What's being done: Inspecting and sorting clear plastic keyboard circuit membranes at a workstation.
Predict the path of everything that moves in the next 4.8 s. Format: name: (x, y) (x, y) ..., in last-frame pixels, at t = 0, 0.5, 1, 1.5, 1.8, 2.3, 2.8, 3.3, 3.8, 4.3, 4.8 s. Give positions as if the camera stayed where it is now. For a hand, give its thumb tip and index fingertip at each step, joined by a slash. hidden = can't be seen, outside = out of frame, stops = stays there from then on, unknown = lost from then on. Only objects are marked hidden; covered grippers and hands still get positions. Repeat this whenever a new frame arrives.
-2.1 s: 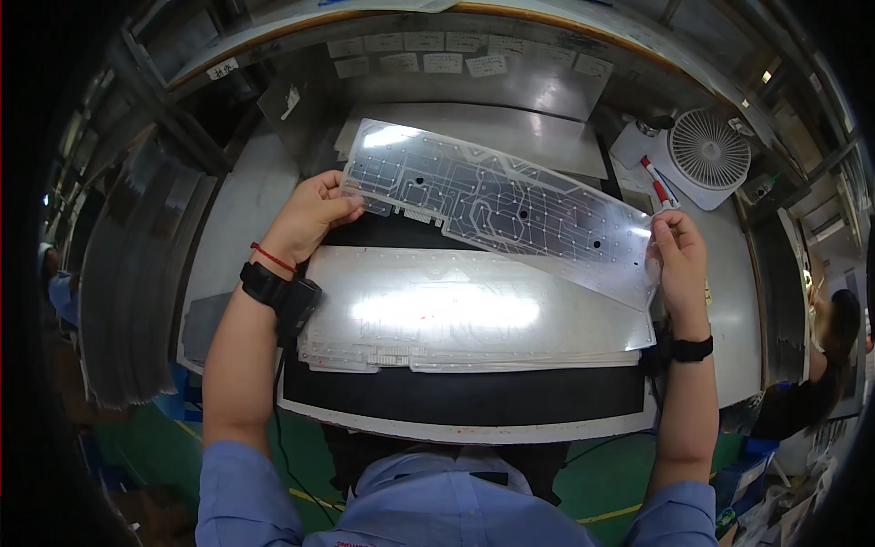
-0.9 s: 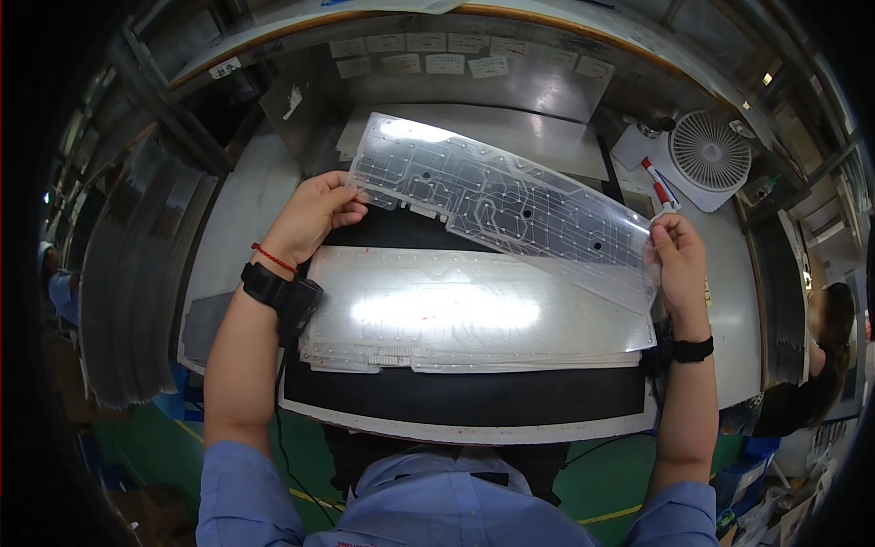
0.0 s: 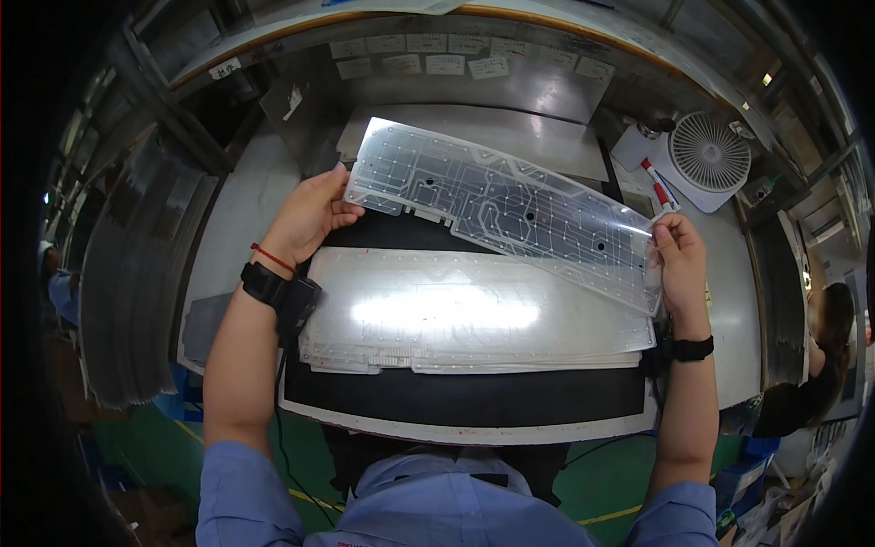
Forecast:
clear keyboard circuit membrane: (507, 206) (507, 205) (494, 200) (474, 132) stops
clear keyboard circuit membrane: (477, 304) (477, 304) (477, 304) (477, 304) (484, 294) (486, 285) stops
left hand: (345, 172)/(358, 182) (349, 174)/(364, 180) (343, 175)/(351, 180) (322, 159)/(339, 169) (340, 168)/(354, 186) (372, 240)/(376, 242) (367, 243)/(369, 250) stops
right hand: (659, 225)/(655, 224) (659, 225)/(654, 224) (664, 220)/(656, 208) (619, 268)/(614, 257) (625, 261)/(624, 256) (634, 248)/(633, 244) stops

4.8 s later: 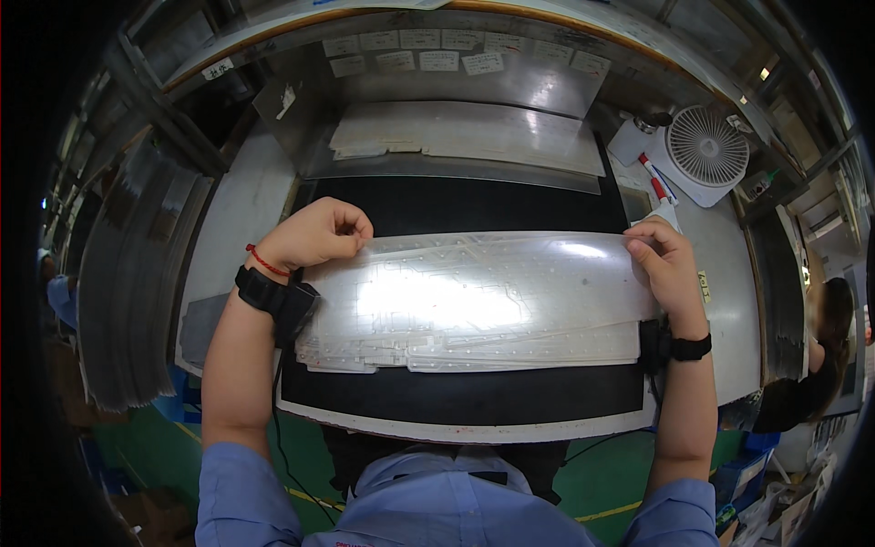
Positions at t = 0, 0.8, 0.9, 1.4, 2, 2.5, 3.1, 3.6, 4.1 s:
left hand: (358, 247)/(364, 251) (363, 208)/(358, 231) (360, 203)/(357, 225) (366, 216)/(372, 220) (419, 302)/(435, 292) (414, 299)/(436, 293) (399, 303)/(422, 293) (402, 302)/(425, 291) (423, 311)/(434, 286)

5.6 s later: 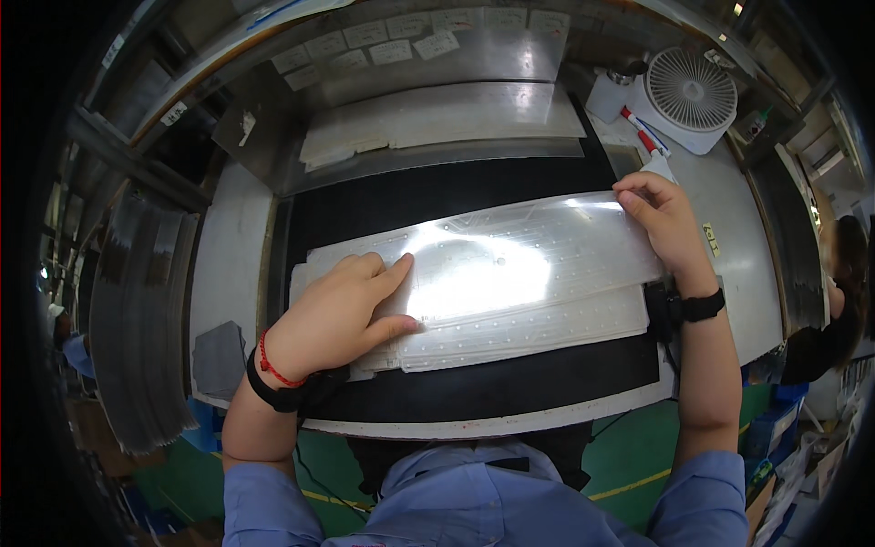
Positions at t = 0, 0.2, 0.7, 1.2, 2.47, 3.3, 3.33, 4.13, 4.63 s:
left hand: (407, 317)/(406, 263) (407, 387)/(432, 340) (427, 409)/(454, 361) (419, 370)/(428, 332) (411, 435)/(434, 403) (404, 327)/(413, 306) (405, 310)/(415, 283) (414, 302)/(422, 275) (430, 304)/(454, 271)

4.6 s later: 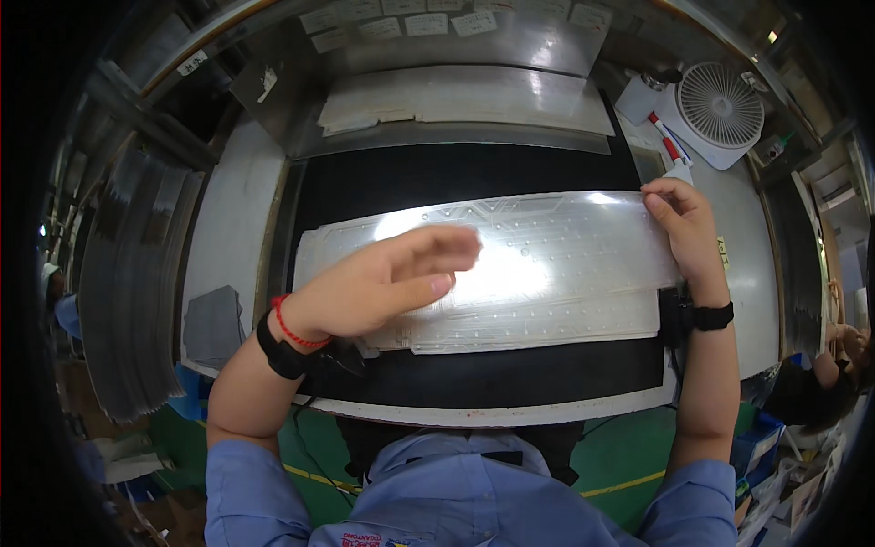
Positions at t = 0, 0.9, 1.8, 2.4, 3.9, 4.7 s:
clear keyboard circuit membrane: (492, 252) (492, 246) (490, 194) (491, 191) (456, 17) (385, 70)
left hand: (453, 284)/(478, 252) (341, 171)/(344, 140) (347, 173)/(361, 177) (342, 166)/(356, 175) (235, 93)/(259, 79) (208, 76)/(224, 70)
right hand: (649, 199)/(643, 191) (653, 195)/(649, 186) (663, 186)/(656, 179) (665, 185)/(657, 178) (730, 171)/(683, 152) (704, 167)/(665, 160)

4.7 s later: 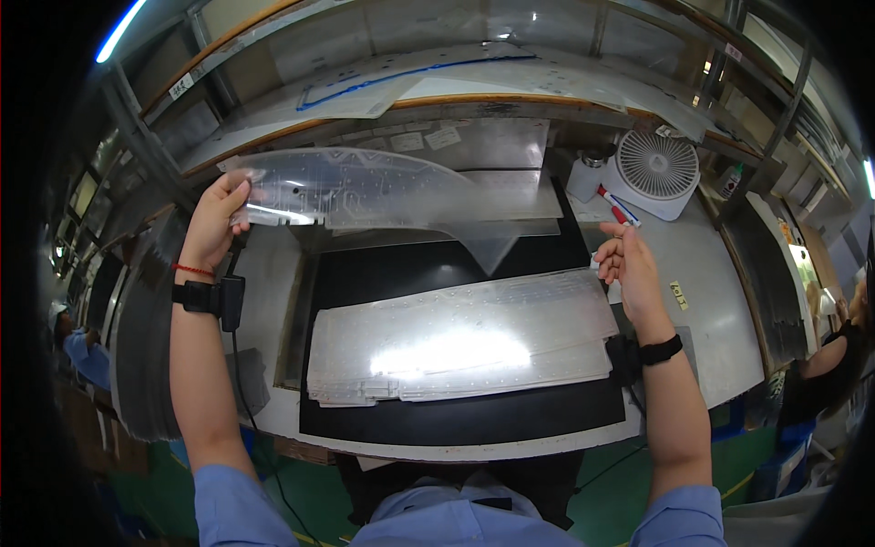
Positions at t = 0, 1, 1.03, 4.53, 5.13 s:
clear keyboard circuit membrane: (376, 186) (234, 263) (228, 263) hidden hidden
clear keyboard circuit membrane: (462, 338) (462, 338) (462, 338) (445, 342) (450, 309)
left hand: (245, 181)/(257, 177) (154, 342)/(157, 334) (157, 351)/(159, 342) unknown
right hand: (633, 226)/(602, 228) (624, 231)/(602, 231) (623, 231)/(601, 231) (582, 273)/(578, 256) (598, 257)/(594, 254)

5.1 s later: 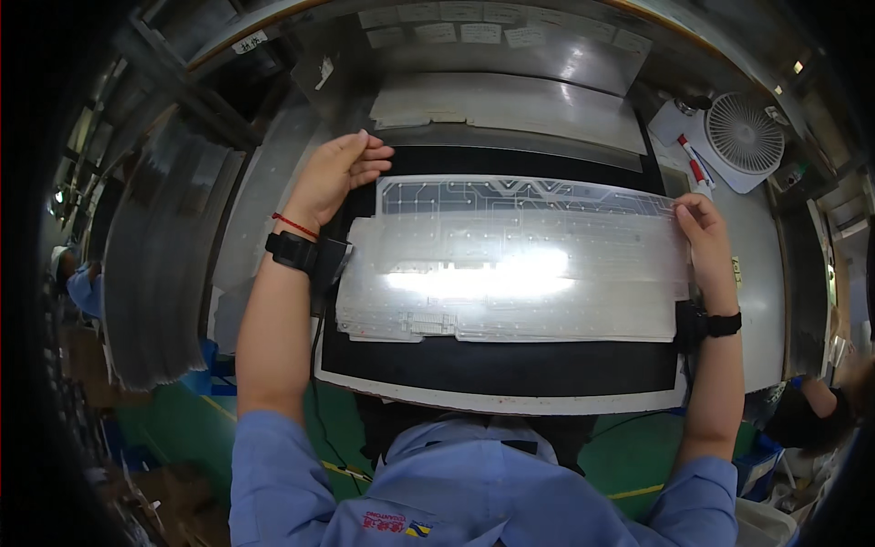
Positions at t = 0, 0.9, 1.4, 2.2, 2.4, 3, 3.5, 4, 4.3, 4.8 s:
clear keyboard circuit membrane: (530, 235) (539, 207) (540, 204) (539, 204) (539, 205) (540, 200) stops
left hand: (362, 133)/(380, 141) (389, 162)/(399, 164) (395, 172)/(397, 160) (396, 174)/(399, 151) (392, 170)/(395, 150) (391, 160)/(394, 149) (391, 152)/(393, 147) (389, 155)/(388, 143) (392, 161)/(387, 141) (375, 146)/(379, 141)

